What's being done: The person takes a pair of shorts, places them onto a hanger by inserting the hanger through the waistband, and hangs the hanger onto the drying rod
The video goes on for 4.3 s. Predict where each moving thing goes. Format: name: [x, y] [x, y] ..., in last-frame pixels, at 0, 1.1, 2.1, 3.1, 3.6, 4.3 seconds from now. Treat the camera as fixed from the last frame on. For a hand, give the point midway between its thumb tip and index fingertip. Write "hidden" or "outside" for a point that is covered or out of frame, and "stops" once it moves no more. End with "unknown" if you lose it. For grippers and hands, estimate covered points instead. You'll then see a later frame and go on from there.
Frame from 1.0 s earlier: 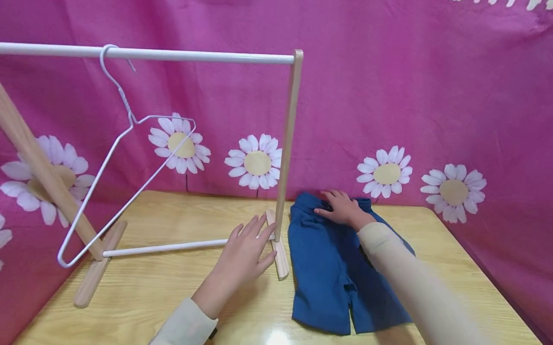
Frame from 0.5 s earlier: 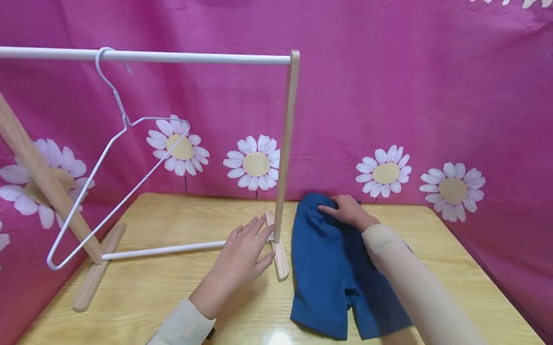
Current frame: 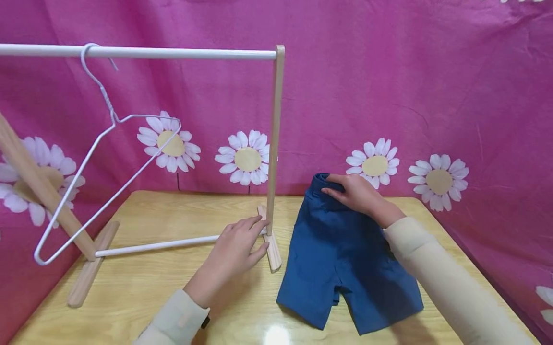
blue shorts: [346, 254] [318, 225] [286, 274] [287, 273] [284, 272] [287, 267]
left hand: [273, 230] [261, 220] [271, 220] [267, 227] [265, 226] [256, 215]
right hand: [325, 188] [326, 160] [287, 237] [297, 232] [302, 235] [312, 227]

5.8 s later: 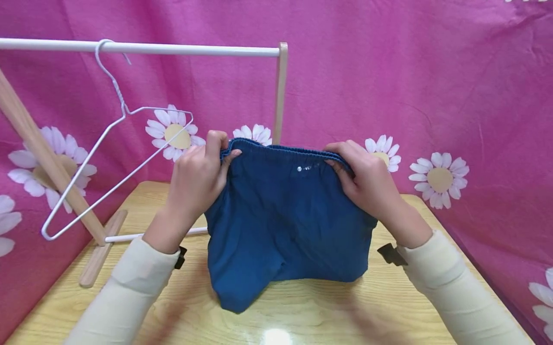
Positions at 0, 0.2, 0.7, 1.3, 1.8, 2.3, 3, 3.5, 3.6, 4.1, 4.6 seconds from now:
blue shorts: [287, 220] [290, 210] [291, 229] [285, 253] [284, 256] [285, 254] [283, 253] [284, 257] stops
left hand: [238, 149] [239, 141] [250, 176] [247, 214] [241, 215] [233, 211] [230, 209] [240, 204] [241, 201] [252, 201] [279, 207]
right hand: [326, 158] [332, 148] [332, 179] [328, 214] [329, 218] [334, 212] [334, 212] [323, 212] [320, 211] [304, 210] [289, 215]

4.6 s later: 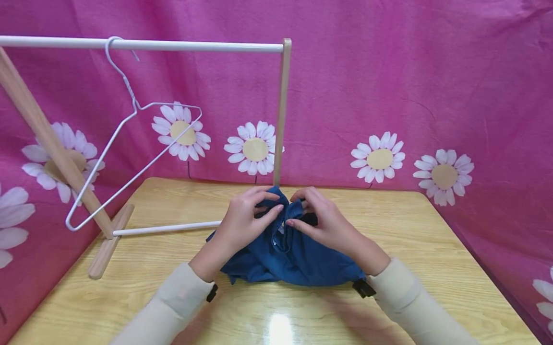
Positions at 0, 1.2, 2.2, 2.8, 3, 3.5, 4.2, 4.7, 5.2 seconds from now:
blue shorts: [288, 253] [293, 255] [292, 254] [294, 253] [293, 249] [291, 246] [281, 251] [277, 251] [267, 248]
left hand: [283, 202] [287, 214] [279, 219] [285, 207] [286, 205] [277, 205] [266, 203] [258, 202] [252, 204]
right hand: [293, 210] [287, 202] [294, 198] [294, 191] [294, 189] [303, 194] [320, 187] [325, 192] [328, 190]

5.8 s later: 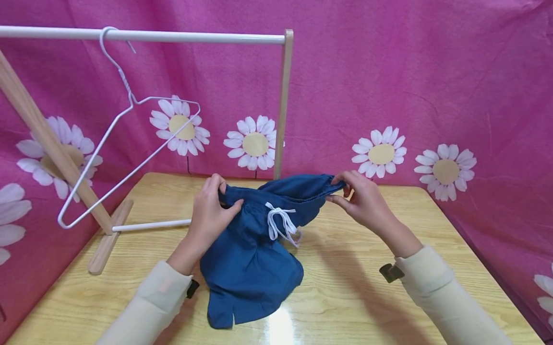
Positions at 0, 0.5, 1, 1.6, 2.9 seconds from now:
blue shorts: [262, 244] [258, 241] [262, 231] [269, 218] [301, 189]
left hand: [239, 196] [231, 192] [229, 169] [232, 158] [228, 132]
right hand: [332, 191] [337, 188] [340, 176] [349, 162] [370, 130]

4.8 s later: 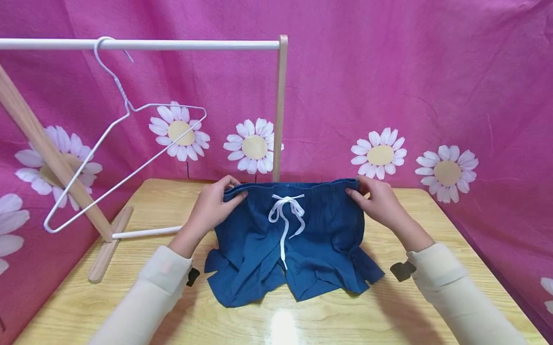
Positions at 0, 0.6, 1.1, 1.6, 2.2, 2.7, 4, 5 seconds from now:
blue shorts: [292, 241] [291, 252] [291, 256] [292, 251] [291, 258] stops
white wire hanger: [130, 141] [130, 141] [130, 141] [130, 141] [130, 141] [130, 141] [130, 141] [135, 124]
left hand: [247, 191] [244, 211] [250, 219] [247, 211] [243, 229] [242, 232] [138, 97] [142, 93]
right hand: [349, 189] [339, 208] [340, 214] [346, 214] [342, 220] stops

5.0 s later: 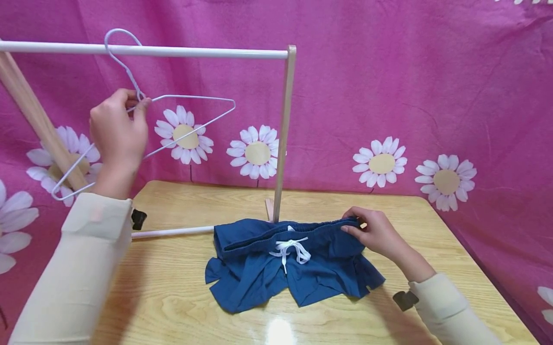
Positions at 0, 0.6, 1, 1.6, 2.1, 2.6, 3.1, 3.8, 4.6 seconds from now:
white wire hanger: [145, 127] [144, 132] [160, 169] [202, 214] [230, 229] [235, 228] [252, 225] [262, 219] [277, 218]
left hand: [153, 97] [151, 107] [165, 152] [205, 205] [237, 219] [244, 219] [257, 214] [267, 211] [285, 210]
right hand: [343, 224] [343, 224] [342, 223] [344, 223] [345, 222] [342, 220] [340, 214] [330, 211] [319, 210]

